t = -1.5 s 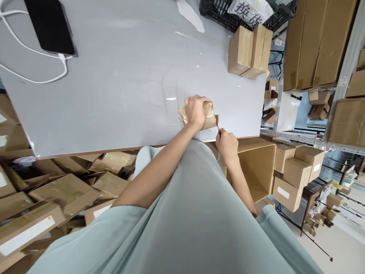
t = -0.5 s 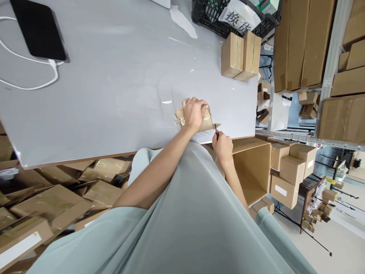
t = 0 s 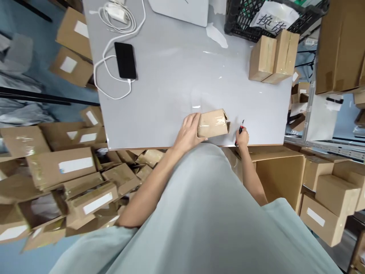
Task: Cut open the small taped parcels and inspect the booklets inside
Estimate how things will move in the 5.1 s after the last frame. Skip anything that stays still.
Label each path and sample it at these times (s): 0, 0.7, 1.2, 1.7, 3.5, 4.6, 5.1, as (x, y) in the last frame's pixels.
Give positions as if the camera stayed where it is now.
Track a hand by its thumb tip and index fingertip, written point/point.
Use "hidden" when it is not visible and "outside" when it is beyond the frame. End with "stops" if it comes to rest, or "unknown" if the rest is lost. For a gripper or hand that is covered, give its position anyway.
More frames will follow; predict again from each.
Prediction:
small taped cardboard box: (210, 124) (200, 122) (200, 121) (200, 123) (199, 118) stops
red and black utility knife: (241, 129) (234, 137) stops
blue and yellow booklet: hidden hidden hidden hidden hidden (207, 123) (233, 124)
translucent white wrapping sleeve: hidden hidden (204, 124) (204, 124) (202, 120) (136, 126) (192, 116)
left hand: (205, 140)/(202, 112) (183, 134)/(182, 115) (185, 129)/(186, 131) (188, 135)/(189, 129) (211, 121)/(208, 119) (156, 117)/(162, 117) (196, 129)/(200, 127)
right hand: (238, 131)/(241, 128) (218, 124)/(217, 126) (218, 119)/(218, 112) (217, 107)/(215, 105) (220, 126)/(219, 124) (221, 131)/(222, 126) (243, 134)/(243, 131)

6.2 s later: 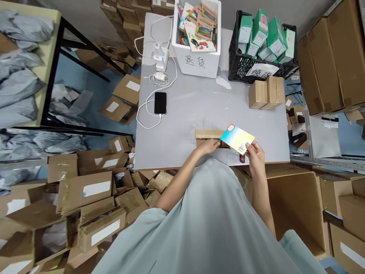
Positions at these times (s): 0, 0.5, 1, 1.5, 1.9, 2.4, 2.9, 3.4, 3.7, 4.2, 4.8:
blue and yellow booklet: (237, 139) (237, 136) (234, 137) (232, 142) (220, 144) (202, 140) (196, 149) (200, 146) (206, 145) (214, 148) (214, 145)
left hand: (218, 142)/(221, 145) (219, 147)/(220, 150) (223, 145)/(226, 145) (215, 133)/(217, 135) (213, 140)/(212, 139) (196, 140)/(199, 140) (187, 148)/(189, 149) (192, 144)/(194, 143) (201, 144)/(201, 142) (208, 145)/(208, 143) (210, 143)/(208, 140)
right hand: (247, 143)/(246, 141) (243, 138)/(244, 139) (237, 140)/(237, 141) (243, 138)/(240, 136) (227, 144)/(227, 141) (206, 159)/(209, 147) (204, 155)/(208, 152) (208, 152)/(211, 150) (211, 151)/(215, 150) (220, 155)/(221, 154) (216, 152)/(216, 149)

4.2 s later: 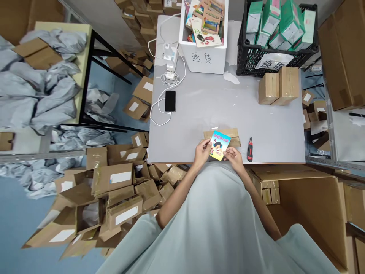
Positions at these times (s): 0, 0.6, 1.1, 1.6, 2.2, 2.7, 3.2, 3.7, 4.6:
left hand: (212, 141)/(214, 140) (214, 140)/(213, 137) (210, 139)/(209, 137) (212, 141)/(211, 137) (226, 147)/(222, 141) (223, 145)/(222, 144) (202, 142)/(213, 140) (208, 143)/(217, 142) (207, 146)/(217, 138)
right hand: (224, 152)/(226, 152) (220, 149)/(221, 146) (217, 148)/(216, 145) (221, 149)/(221, 146) (222, 154)/(221, 148) (222, 155)/(226, 145) (238, 148)/(236, 145) (241, 148)/(238, 143) (244, 151)/(240, 151)

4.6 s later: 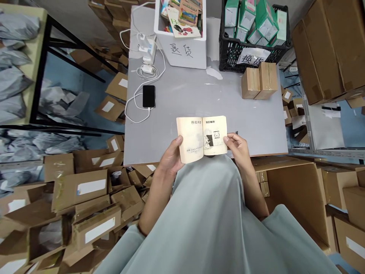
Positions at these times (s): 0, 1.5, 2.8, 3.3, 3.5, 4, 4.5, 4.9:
blue and yellow booklet: (202, 138) (203, 145) (200, 142) (202, 143) (203, 143) (204, 143) (199, 146) (197, 145)
left hand: (183, 134)/(196, 128) (208, 150)/(209, 140) (205, 146)/(206, 134) (191, 144)/(202, 138) (187, 140)/(201, 137) (184, 137)/(198, 134) (180, 140)/(194, 135) (176, 138)/(193, 134)
right hand: (224, 137)/(221, 140) (214, 149)/(212, 149) (207, 149)/(206, 153) (214, 144)/(220, 152) (216, 144)/(221, 151) (216, 145)/(218, 149) (214, 147)/(216, 150) (215, 144)/(218, 148)

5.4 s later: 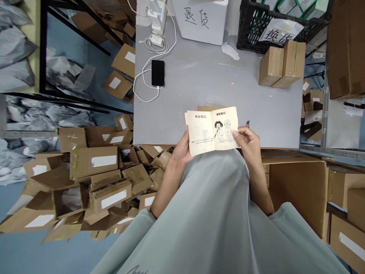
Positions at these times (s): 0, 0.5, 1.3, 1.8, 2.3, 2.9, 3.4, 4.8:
blue and yellow booklet: (212, 131) (212, 129) (213, 130) (213, 129) (217, 129) (222, 129) (224, 132) (216, 133)
left hand: (191, 123)/(206, 120) (208, 129)/(210, 126) (202, 129)/(204, 131) (206, 129)/(207, 127) (208, 125)/(207, 127) (213, 134)/(212, 122) (218, 141)/(217, 123) (225, 144)/(210, 128)
right hand: (233, 131)/(233, 135) (221, 141)/(223, 134) (230, 131)/(220, 132) (228, 141)/(220, 131) (226, 141)/(221, 128) (226, 131)/(225, 121) (226, 129)/(224, 130) (214, 154)/(213, 139)

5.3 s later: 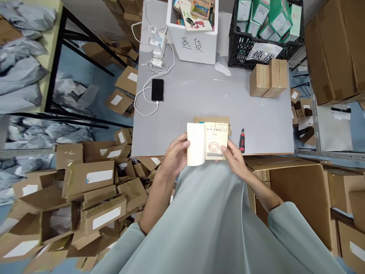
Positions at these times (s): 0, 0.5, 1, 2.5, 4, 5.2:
blue and yellow booklet: (210, 142) (212, 139) (207, 143) outside stops
left hand: (190, 140)/(192, 143) (191, 138)/(196, 136) (195, 144)/(199, 146) (147, 75)/(153, 82) unknown
right hand: (221, 145)/(213, 139) (223, 144)/(212, 139) (204, 138)/(204, 138) (223, 81)/(225, 85) outside (241, 141)/(243, 138)

